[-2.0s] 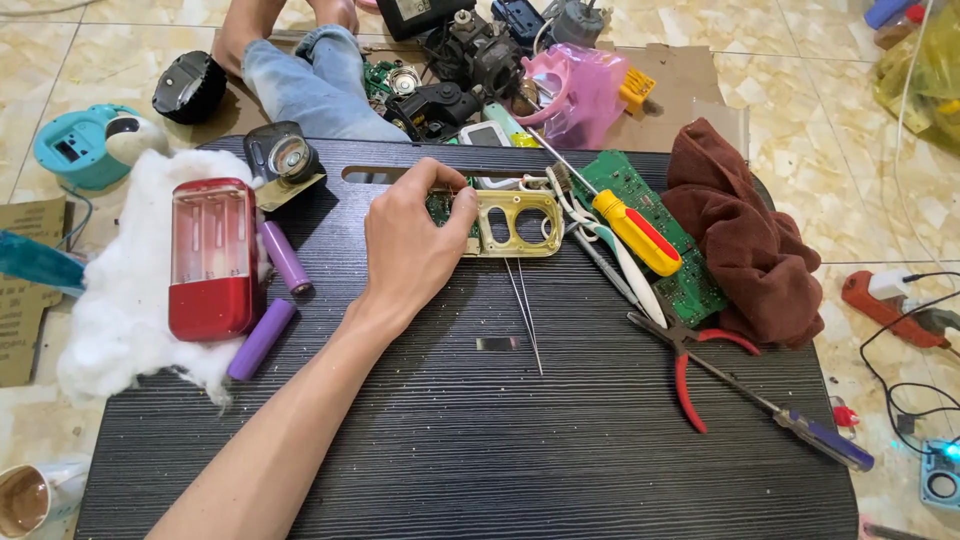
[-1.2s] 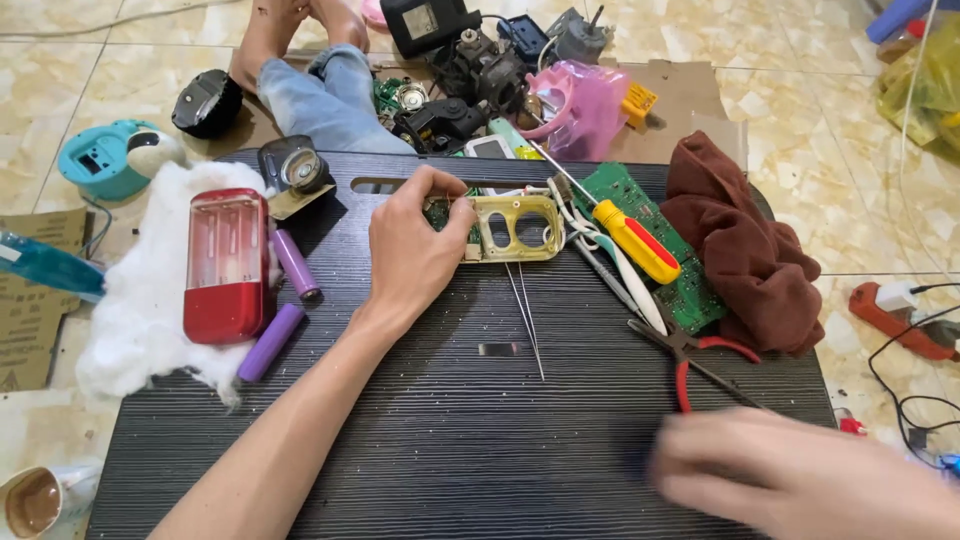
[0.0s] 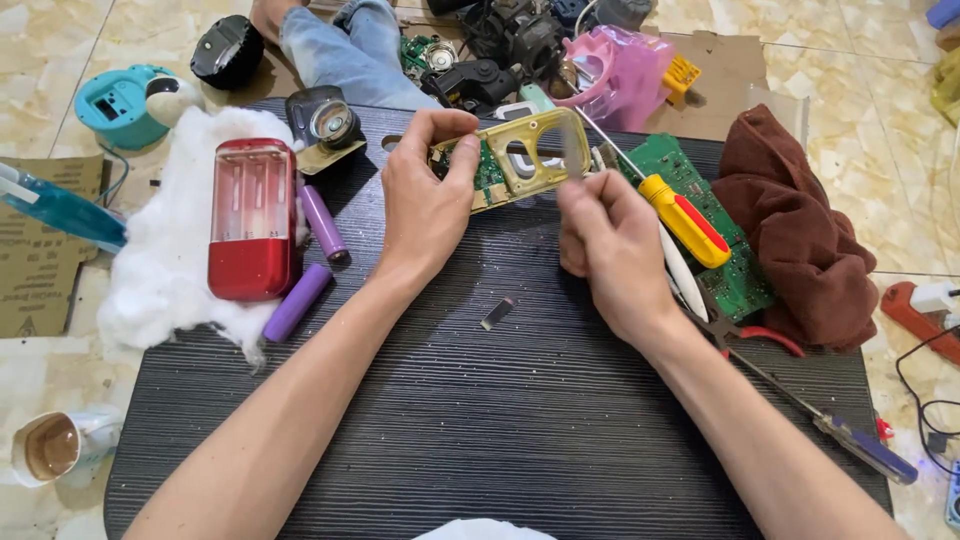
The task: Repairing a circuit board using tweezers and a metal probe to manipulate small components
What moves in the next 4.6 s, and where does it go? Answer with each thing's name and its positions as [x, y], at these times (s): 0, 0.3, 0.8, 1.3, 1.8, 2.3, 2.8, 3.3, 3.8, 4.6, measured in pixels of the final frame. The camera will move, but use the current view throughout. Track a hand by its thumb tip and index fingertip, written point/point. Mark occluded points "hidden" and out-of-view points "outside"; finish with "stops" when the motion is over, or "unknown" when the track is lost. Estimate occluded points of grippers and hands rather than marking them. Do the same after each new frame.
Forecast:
gold frame with green circuit board: [507, 160] [512, 148] [497, 168] [497, 172] [477, 170] [468, 161] [463, 154] [478, 168] [486, 174] [487, 174]
metal tweezers: [574, 168] [608, 151] [617, 185] [631, 181] [615, 184] [598, 191] [618, 201] [573, 192] stops
left hand: [472, 144]/[475, 125] [466, 143]/[469, 119] [466, 133]/[454, 116] [472, 128]/[452, 114] [454, 136]/[419, 93] [429, 81]/[463, 89] [376, 84]/[458, 79] [404, 88]/[483, 95] [425, 78]/[511, 108] [426, 76]/[514, 107]
right hand: [563, 195]/[564, 198] [607, 150]/[578, 167] [587, 165]/[604, 171] [603, 155]/[599, 149] [581, 174]/[579, 158] [562, 188]/[564, 170] [590, 192]/[593, 176] [532, 190]/[533, 176] [531, 197]/[533, 187] [526, 197]/[538, 189]

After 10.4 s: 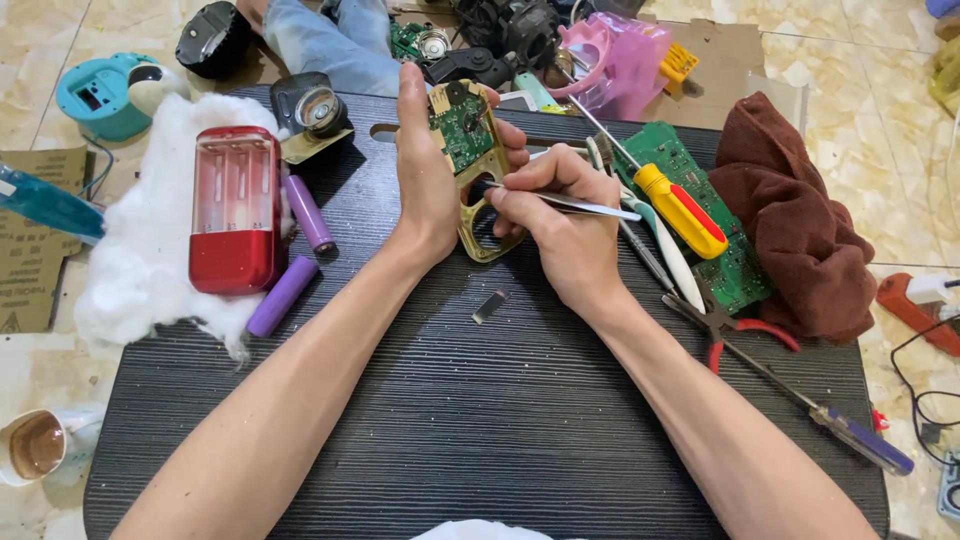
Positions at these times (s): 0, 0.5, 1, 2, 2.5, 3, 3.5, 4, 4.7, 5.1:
metal tweezers: [561, 199] [577, 186] [569, 194] [564, 193] [562, 197] [569, 195] [568, 199] [565, 205] [566, 198] [558, 198]
left hand: [398, 76]/[494, 95] [395, 76]/[494, 92] [393, 92]/[470, 86] [390, 112]/[449, 94] [395, 113]/[452, 94] [399, 114]/[457, 94] [398, 111]/[460, 93] [398, 112]/[459, 94] [400, 105]/[462, 92] [401, 104]/[465, 93]
right hand: [501, 197]/[518, 197] [527, 182]/[530, 170] [518, 191]/[538, 190] [512, 192]/[542, 189] [510, 200]/[535, 200] [517, 192]/[540, 193] [513, 199]/[535, 200] [507, 205]/[531, 208] [504, 208]/[531, 212] [509, 200]/[530, 206]

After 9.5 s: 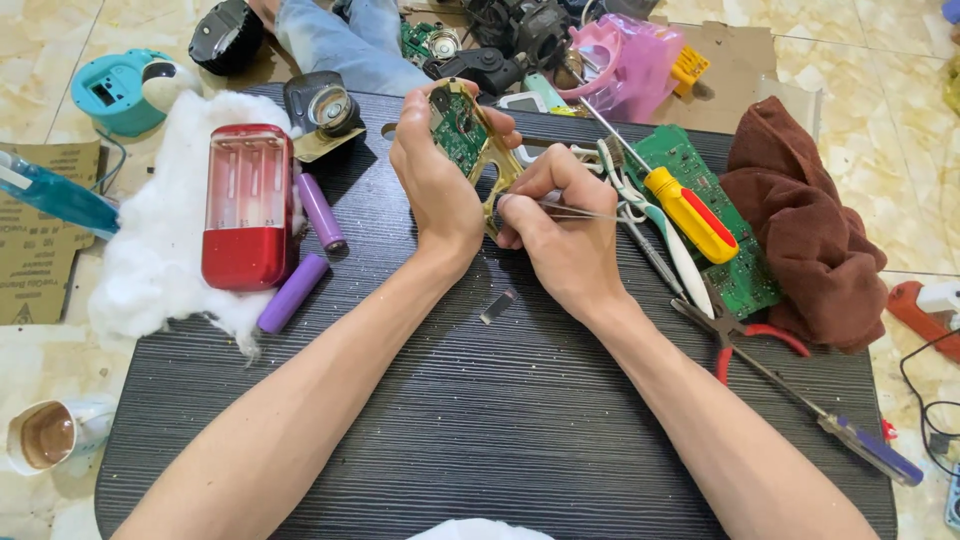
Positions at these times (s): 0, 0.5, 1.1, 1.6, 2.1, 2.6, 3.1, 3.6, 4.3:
gold frame with green circuit board: [477, 156] [475, 160] [471, 160] [473, 159] [473, 160] [474, 160] [477, 160] [476, 159] [491, 173]
metal tweezers: [566, 210] [586, 194] [578, 189] [576, 189] [578, 187] [593, 185] [608, 175] [635, 165] [613, 162]
left hand: [411, 104]/[472, 91] [404, 97]/[471, 90] [397, 101]/[462, 91] [399, 99]/[466, 91] [399, 99]/[465, 91] [399, 100]/[465, 90] [403, 97]/[470, 89] [399, 98]/[468, 88] [450, 77]/[516, 113]
right hand: [508, 203]/[523, 208] [531, 184]/[549, 184] [520, 194]/[535, 179] [518, 195]/[543, 185] [523, 190]/[549, 184] [539, 181]/[566, 173] [556, 157]/[583, 158] [586, 145]/[621, 149] [560, 149]/[590, 147]

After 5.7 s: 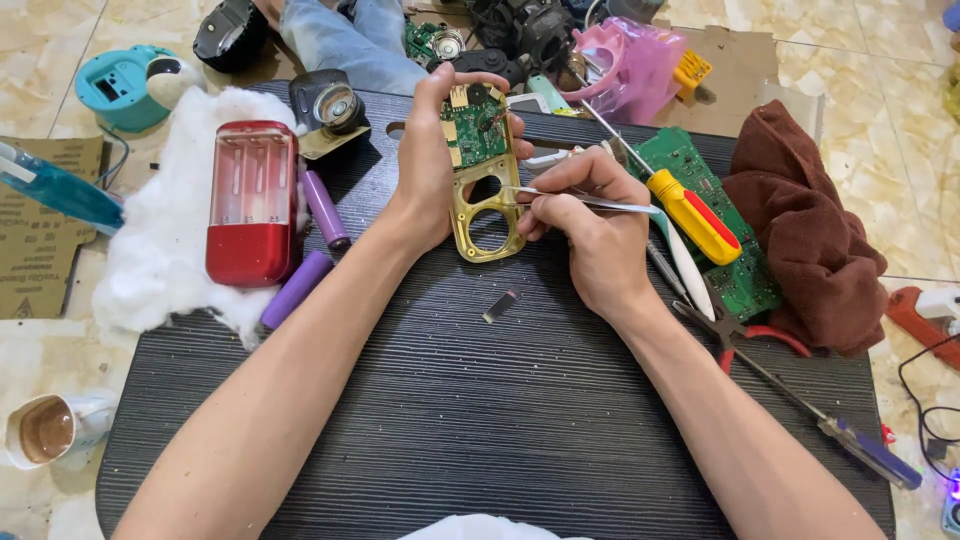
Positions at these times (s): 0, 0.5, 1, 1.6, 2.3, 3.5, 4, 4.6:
left hand: [440, 70]/[502, 80] [441, 75]/[503, 87] [433, 79]/[491, 84] [429, 81]/[485, 86] [427, 81]/[485, 87] stops
right hand: [544, 207]/[546, 191] [528, 211]/[534, 198] [524, 210]/[540, 201] [526, 209]/[548, 200] [534, 197]/[558, 187] [520, 206]/[545, 203] stops

